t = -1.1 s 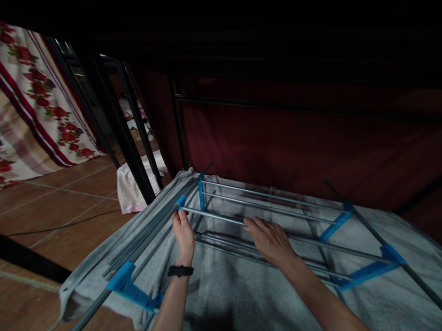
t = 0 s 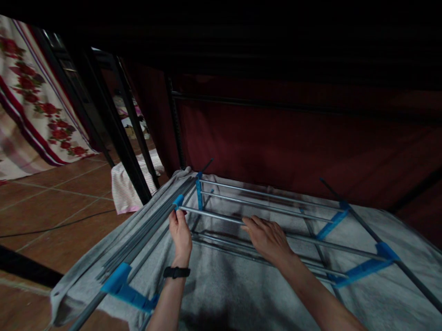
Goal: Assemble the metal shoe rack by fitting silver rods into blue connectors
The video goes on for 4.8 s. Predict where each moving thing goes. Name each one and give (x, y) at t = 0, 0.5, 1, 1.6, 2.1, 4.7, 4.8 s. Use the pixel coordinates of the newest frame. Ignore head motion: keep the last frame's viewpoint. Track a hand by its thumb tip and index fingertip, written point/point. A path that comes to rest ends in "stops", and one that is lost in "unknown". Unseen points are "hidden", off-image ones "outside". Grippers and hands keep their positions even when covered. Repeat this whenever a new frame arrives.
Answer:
silver metal rod: (274, 230) (274, 230) (274, 230) (274, 230) (274, 230) (262, 225) (271, 226)
right hand: (245, 229)/(242, 224) (245, 228)/(242, 223) (245, 228)/(243, 226) (246, 229)/(243, 225) (245, 228)/(242, 225) (249, 227)/(251, 222) (253, 226)/(253, 227)

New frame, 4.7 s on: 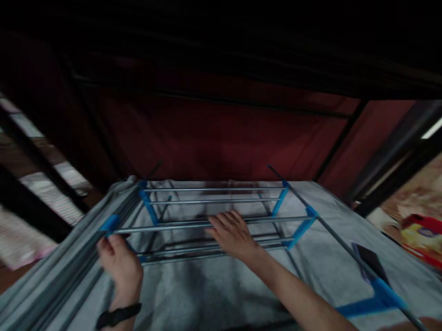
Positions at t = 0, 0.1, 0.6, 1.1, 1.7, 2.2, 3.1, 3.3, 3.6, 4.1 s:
silver metal rod: (220, 223) (229, 222) (231, 224) stops
right hand: (206, 230)/(208, 224) (210, 227)/(211, 228) (212, 228)/(212, 230) (213, 228)/(212, 229) (213, 228)/(211, 227) (214, 229)/(211, 227) (212, 228)/(213, 232) (212, 228)/(210, 228) stops

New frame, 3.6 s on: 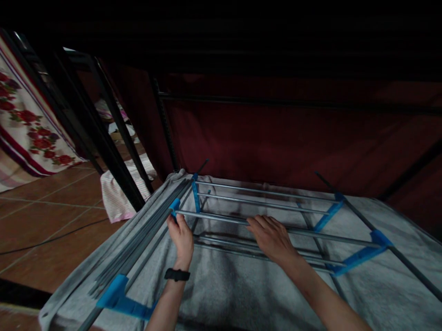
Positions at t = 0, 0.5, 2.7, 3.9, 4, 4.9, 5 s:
silver metal rod: (269, 227) (271, 228) (256, 214) stops
shoe rack frame with blue connectors: (259, 240) (261, 241) (254, 241) (256, 233) (255, 232) (258, 232) (261, 231)
left hand: (180, 214)/(178, 208) (180, 213)/(179, 209) (189, 230)/(184, 231) (187, 225)/(184, 226) (186, 225)/(184, 225) unknown

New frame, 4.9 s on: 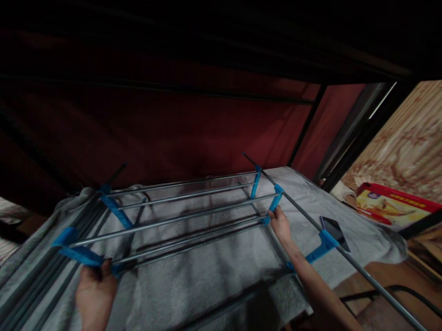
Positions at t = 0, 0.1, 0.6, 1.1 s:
right hand: (270, 212)/(269, 211) (270, 212)/(269, 211) (269, 227)/(274, 220) (267, 225)/(268, 218)

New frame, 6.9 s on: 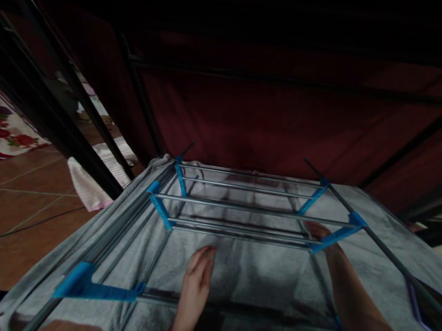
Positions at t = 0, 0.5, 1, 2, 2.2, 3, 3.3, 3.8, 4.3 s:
silver metal rod: hidden hidden hidden (137, 231) (137, 231) (143, 218) (140, 206) (142, 206) (198, 227)
left hand: (209, 263)/(217, 252) (171, 239)/(159, 230) (175, 231)/(169, 218) unknown

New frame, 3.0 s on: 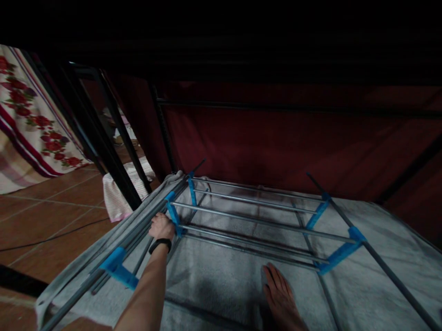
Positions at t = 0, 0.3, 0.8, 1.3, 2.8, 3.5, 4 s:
silver metal rod: (157, 227) (155, 216) (157, 215) (201, 236) (241, 247) (240, 242) (241, 237)
left hand: (167, 220)/(162, 218) (161, 217)/(158, 214) (165, 211)/(157, 211) (207, 236)/(203, 237) (251, 249)/(251, 246) unknown
right hand: (268, 287)/(263, 270) (268, 287)/(263, 269) (268, 287)/(263, 268) (269, 287)/(264, 270) (312, 246)/(311, 245) (316, 248)/(315, 247) (302, 248)/(302, 249)

